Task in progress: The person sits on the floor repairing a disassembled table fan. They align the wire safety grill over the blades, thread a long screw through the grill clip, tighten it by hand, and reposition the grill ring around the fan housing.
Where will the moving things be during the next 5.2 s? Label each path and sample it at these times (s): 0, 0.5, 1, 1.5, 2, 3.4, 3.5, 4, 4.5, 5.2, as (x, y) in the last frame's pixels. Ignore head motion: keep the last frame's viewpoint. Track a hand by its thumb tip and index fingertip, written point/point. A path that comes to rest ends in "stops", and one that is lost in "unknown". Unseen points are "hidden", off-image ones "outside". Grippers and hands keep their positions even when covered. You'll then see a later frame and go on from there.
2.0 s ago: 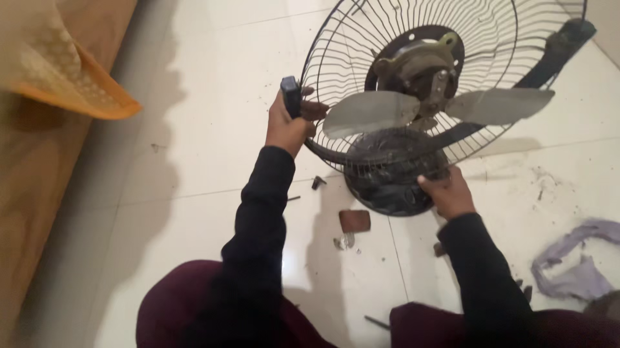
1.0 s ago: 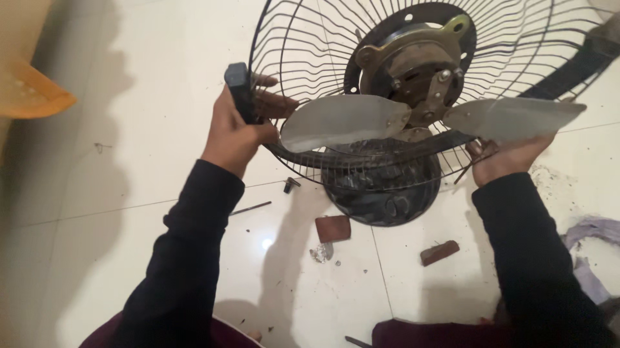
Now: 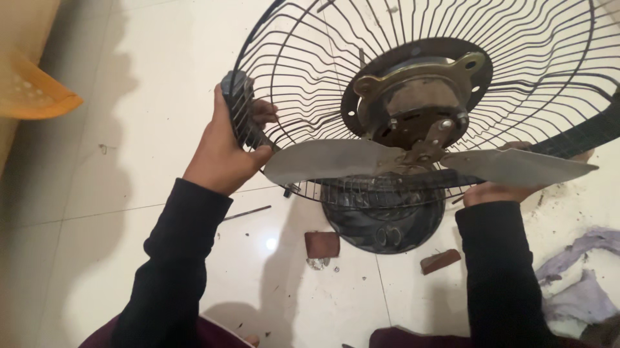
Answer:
table fan with wire grill: (412, 111) (411, 111) (418, 108) (409, 121) (395, 131) (390, 122) (390, 120) (393, 109) (382, 114) (379, 116)
long metal screw: (458, 199) hidden hidden hidden hidden (548, 170) (549, 171) (589, 173) (573, 181) (546, 195)
left hand: (269, 144)/(245, 80) (268, 93)/(249, 107) (260, 96)/(242, 123) (251, 101)/(239, 114) (263, 70)/(260, 54) (276, 8)/outside (278, 9)/outside outside outside outside
right hand: (553, 135)/(546, 119) (478, 152)/(469, 155) (576, 158)/(550, 136) (563, 159)/(529, 143) (540, 159)/(515, 153) outside/(590, 119) outside/(588, 116) outside/(590, 110) outside/(590, 115) (553, 86)/(595, 110)

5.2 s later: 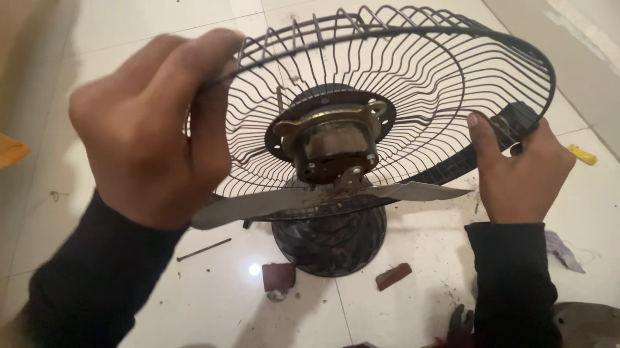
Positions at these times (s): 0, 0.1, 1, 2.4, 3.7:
long metal screw: (478, 205) (478, 207) (504, 210) (528, 134) (521, 131)
left hand: (210, 63)/(220, 54) (205, 59)/(218, 48) (375, 56)/(345, 20) (345, 81)/(338, 21) (319, 86)/(330, 15)
right hand: (471, 116)/(505, 133) (472, 121)/(500, 140) (515, 174)/(492, 151) (595, 119)/(594, 121) (605, 107)/(603, 112)

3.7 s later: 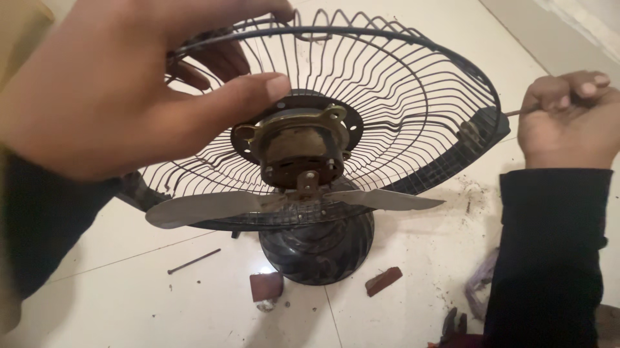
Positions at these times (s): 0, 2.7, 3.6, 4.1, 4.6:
table fan with wire grill: (300, 155) (251, 167) stops
long metal screw: (515, 113) (469, 123) (468, 125) (461, 124) (464, 128)
left hand: (271, 91)/(277, 13) (157, 131)/(149, 71) (161, 131)/(152, 64) unknown
right hand: (603, 80)/(601, 86) (541, 84)/(557, 83) (547, 89)/(562, 89) (540, 94)/(554, 95) (539, 94)/(554, 96)

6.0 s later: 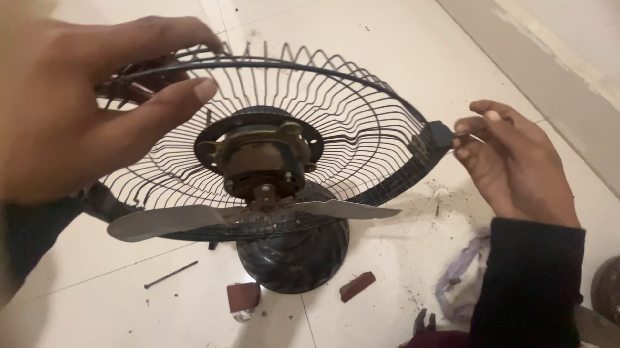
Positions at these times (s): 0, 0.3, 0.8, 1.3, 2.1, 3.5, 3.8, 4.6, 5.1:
table fan with wire grill: (263, 169) (261, 166) (251, 169) (256, 169) (249, 171) (244, 171) (245, 171) (251, 170) (245, 171)
long metal screw: (459, 134) (477, 126) (494, 125) (600, 152) (393, 158) (407, 159) (401, 154) stops
left hand: (203, 93)/(206, 44) (215, 85)/(210, 44) (232, 90)/(225, 43) (232, 90)/(231, 39) (233, 92)/(227, 39) (230, 100)/(229, 40) (235, 102)/(226, 39) (233, 95)/(229, 45) (234, 97)/(231, 41)
right hand: (494, 111)/(478, 109) (498, 105)/(488, 121) (512, 106)/(500, 120) (575, 176)/(558, 166) (368, 169)/(356, 182) (394, 161)/(382, 167) (387, 152)/(376, 165) (362, 215)/(372, 204) (371, 151)/(351, 158)

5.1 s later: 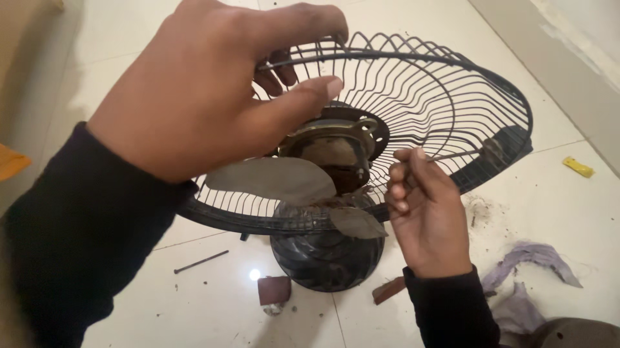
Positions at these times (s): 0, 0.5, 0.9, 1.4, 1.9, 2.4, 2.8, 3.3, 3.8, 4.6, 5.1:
long metal screw: (450, 157) (449, 157) (452, 157) (466, 151) (489, 143) (488, 144) (490, 143) (493, 145) (533, 134) (542, 128) (542, 128)
left hand: (330, 86)/(329, 31) (337, 91)/(333, 30) (338, 89)/(338, 26) (330, 85)/(308, 34) (328, 82)/(304, 34) (332, 77)/(317, 23) (334, 76)/(326, 27) (337, 74)/(337, 15) (318, 78)/(316, 23) (312, 69)/(314, 16) (307, 74)/(317, 17)
right hand: (425, 152)/(401, 159) (431, 151)/(411, 160) (433, 154)/(418, 151) (457, 150)/(446, 153) (470, 153)/(456, 147) (438, 148)/(427, 171) (451, 146)/(429, 166) (451, 148)/(430, 161) (481, 154)/(462, 163) (579, 207)/(601, 174) (542, 155)/(595, 110)

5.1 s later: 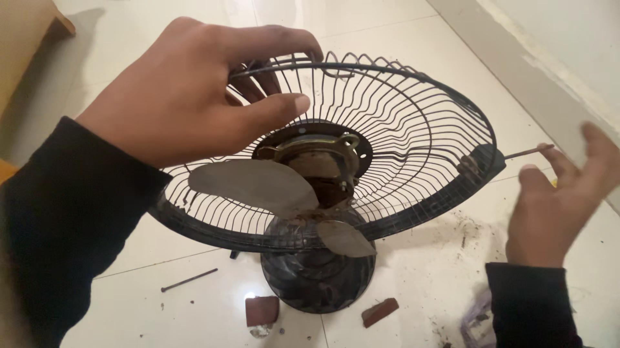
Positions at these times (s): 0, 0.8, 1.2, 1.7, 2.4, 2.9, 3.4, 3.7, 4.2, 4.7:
table fan with wire grill: (313, 174) (321, 170) (328, 163) (342, 166) (349, 172) (347, 170) (333, 172) (324, 179) (331, 178) (336, 195)
left hand: (292, 100)/(303, 50) (281, 24)/(284, 40) (238, 9)/(250, 55) (134, 164)/(174, 157) (227, 200)/(215, 159) (241, 199)/(230, 165) (229, 198)/(236, 154) (217, 180)/(246, 156) (220, 174)/(253, 157) (221, 154)/(257, 175)
right hand: (526, 179)/(572, 136) (458, 231)/(469, 210) (396, 219)/(409, 195) (364, 232)/(379, 203) (248, 198)/(258, 175) (253, 169)/(260, 171) (224, 179)/(249, 168) (250, 165)/(266, 164) (247, 169)/(259, 164) (260, 185)/(267, 187)

